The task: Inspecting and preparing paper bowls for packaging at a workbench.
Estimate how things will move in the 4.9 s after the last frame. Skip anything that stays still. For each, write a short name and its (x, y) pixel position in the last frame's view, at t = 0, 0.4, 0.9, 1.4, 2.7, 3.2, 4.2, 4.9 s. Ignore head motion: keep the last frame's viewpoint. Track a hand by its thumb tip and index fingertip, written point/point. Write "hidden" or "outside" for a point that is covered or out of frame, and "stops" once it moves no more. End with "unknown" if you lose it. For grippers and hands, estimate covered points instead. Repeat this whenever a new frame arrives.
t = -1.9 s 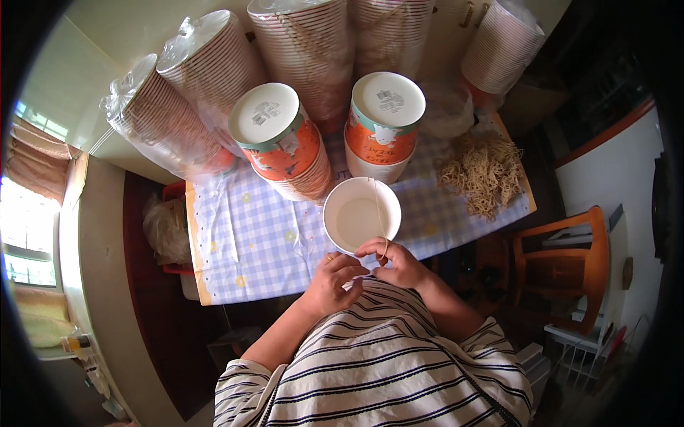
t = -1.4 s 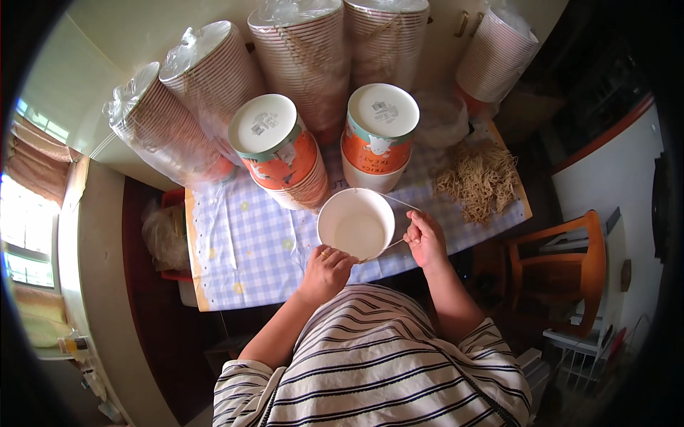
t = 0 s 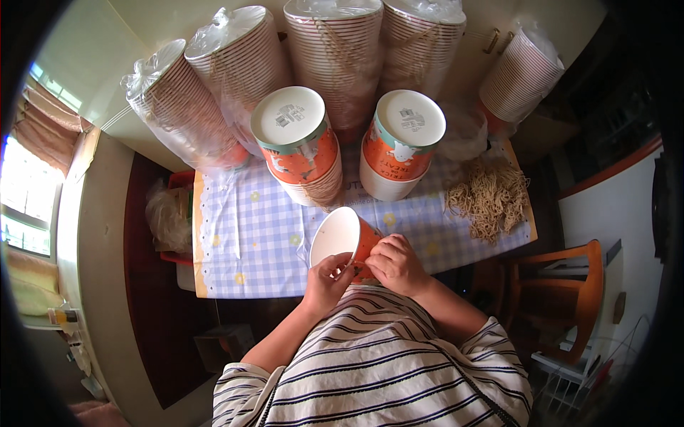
orange paper bucket: (346, 243) (347, 244) (347, 244) (348, 246) (348, 249) (348, 251) (348, 249) (333, 236)
left hand: (351, 268)/(351, 257) (348, 270)/(349, 264) (346, 271)/(344, 257) (346, 272)/(351, 262) (345, 278)/(339, 253) (345, 280)/(345, 266) (346, 280)/(346, 262) (327, 280)/(339, 267)
right hand: (371, 265)/(371, 264) (362, 271)/(363, 267) (362, 267)/(365, 264) (362, 270)/(364, 265) (357, 275)/(362, 271) (358, 277)/(363, 272) (358, 275)/(365, 273) (373, 267)/(373, 260)

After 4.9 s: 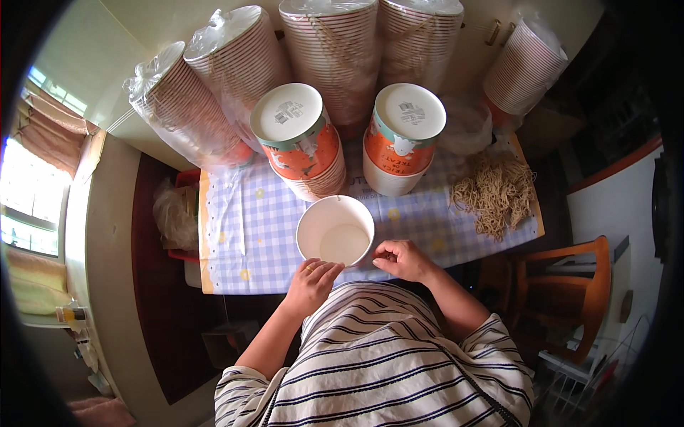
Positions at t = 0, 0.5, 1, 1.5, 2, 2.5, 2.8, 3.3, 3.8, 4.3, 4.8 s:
orange paper bucket: (336, 232) (350, 240) (352, 245) (352, 246) (352, 245) (340, 241) (326, 244) (312, 250) (319, 246) (322, 244) (323, 241)
piece of twine: (372, 253) (346, 263) (371, 237) (370, 237) (371, 237) (361, 247) (355, 252) (346, 261) (338, 259) stops
left hand: (330, 276)/(342, 262) (335, 265)/(338, 252) (338, 269)/(339, 260) (340, 272)/(338, 262) (338, 270)/(337, 257) (321, 283)/(333, 274) (325, 274)/(329, 257) (342, 267)/(342, 256) (337, 271)/(338, 255) (333, 267)/(330, 255) (335, 262)/(330, 259)
right hand: (376, 262)/(376, 255) (355, 267)/(357, 263) (355, 270)/(355, 268) (356, 273)/(358, 272) (356, 275)/(360, 272) (384, 229)/(384, 228) (359, 250)/(366, 248) (352, 265)/(355, 253) (347, 260)/(351, 258) (343, 258)/(342, 258) (340, 263)/(347, 263)

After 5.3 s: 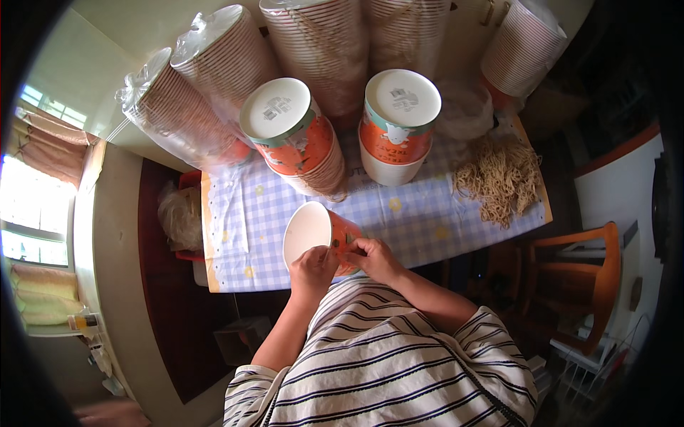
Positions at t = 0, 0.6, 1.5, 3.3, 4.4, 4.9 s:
orange paper bucket: (321, 237) (320, 233) (287, 170) (283, 126) stops
left hand: (331, 253)/(326, 250) (306, 249)/(310, 247) (316, 245)/(320, 235) unknown
right hand: (342, 257)/(345, 254) (359, 248)/(364, 245) (364, 161)/(348, 151) (324, 96)/(315, 95) (435, 133)/(439, 117) (416, 132)/(420, 121)

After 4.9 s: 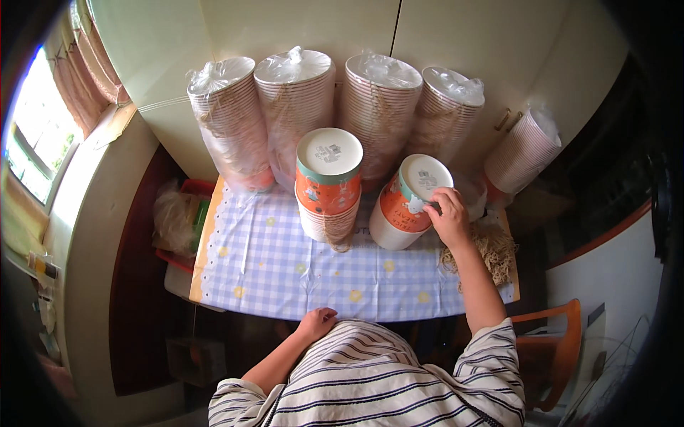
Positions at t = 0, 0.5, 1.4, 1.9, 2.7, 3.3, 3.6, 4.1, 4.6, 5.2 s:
orange paper bucket: (416, 192) (422, 182) (378, 273) (370, 283) stops
piece of twine: hidden hidden hidden hidden hidden (442, 259) (426, 271) (386, 287) (420, 282) (380, 297)
left hand: (336, 319)/(334, 313) (336, 317)/(335, 312) (342, 280)/(341, 263) (343, 300)/(330, 275) (340, 303)/(325, 283) (344, 294)/(345, 283) (364, 297)/(368, 290) (385, 292)/(387, 288) (374, 307)/(375, 311) (356, 307)/(358, 310)
right hand: (428, 207)/(434, 200) (436, 194)/(443, 187) (426, 269)/(415, 268) (406, 277)/(399, 279) (438, 267)/(437, 267) (441, 251)/(442, 250) (425, 261)/(425, 261) (400, 294)/(391, 284) (393, 308)/(385, 299) (449, 256)/(450, 250)

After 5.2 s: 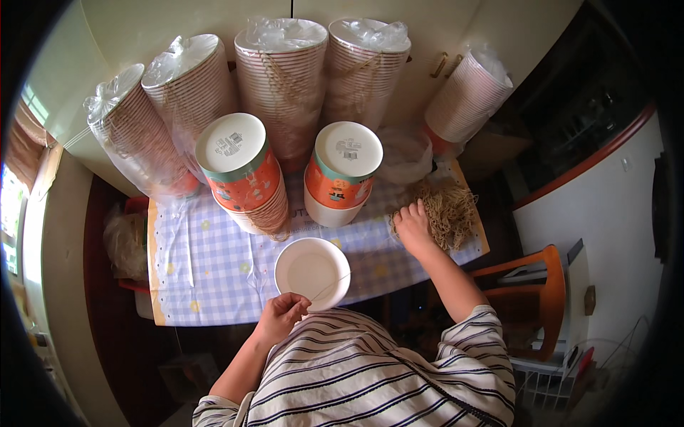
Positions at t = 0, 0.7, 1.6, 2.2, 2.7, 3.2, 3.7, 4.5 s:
piece of twine: (329, 285) (311, 298) (323, 300) (322, 301) (324, 304) (317, 305) (303, 283) (287, 250)
left hand: (306, 301)/(309, 304) (321, 305)/(327, 302) (317, 301)/(324, 305) (315, 298)/(324, 305) (319, 307)/(324, 309) (314, 310)/(314, 309) (297, 288)/(297, 285) (279, 248)/(282, 246)
right hand: (400, 222)/(401, 215) (323, 311)/(312, 287) (329, 300)/(330, 298) (329, 301)/(329, 296) (331, 304)/(329, 301) (325, 308)/(323, 304) (312, 286)/(310, 282) (295, 251)/(297, 252)

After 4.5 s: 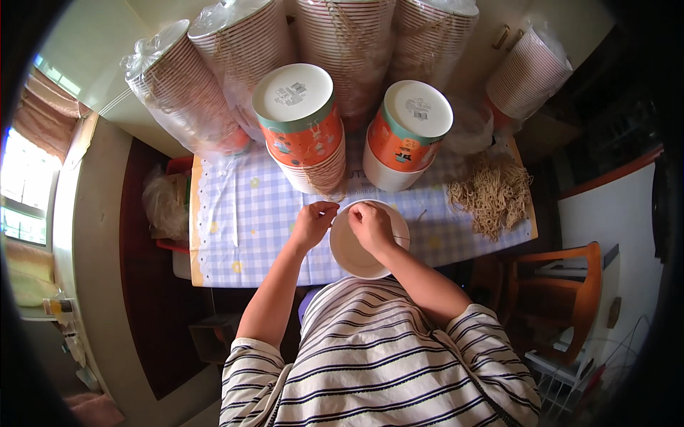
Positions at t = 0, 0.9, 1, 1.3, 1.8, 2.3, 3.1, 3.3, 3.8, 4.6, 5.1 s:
orange paper bucket: (369, 240) (379, 241) (379, 240) (384, 243) (371, 209) (370, 207) (368, 208) (361, 209) (351, 205) stops
piece of twine: (342, 211) (354, 230) (355, 232) (351, 268) (354, 251) (348, 248) stops
left hand: (334, 209)/(337, 207) (325, 228)/(330, 230) (325, 231)/(329, 233) (321, 245)/(328, 248) (341, 257)/(346, 259) (347, 262)/(350, 262) (343, 262)/(347, 245) (343, 261)/(346, 250) (346, 254)/(346, 256) stops
right hand: (351, 214)/(353, 214) (360, 237)/(363, 232) (363, 242)/(363, 238) (352, 285)/(349, 281) (357, 271)/(353, 265) (353, 260)/(354, 259) (351, 263)/(352, 263) (351, 262)/(353, 262) (353, 250)/(354, 247) (351, 251)/(345, 252) (354, 251)/(350, 251)

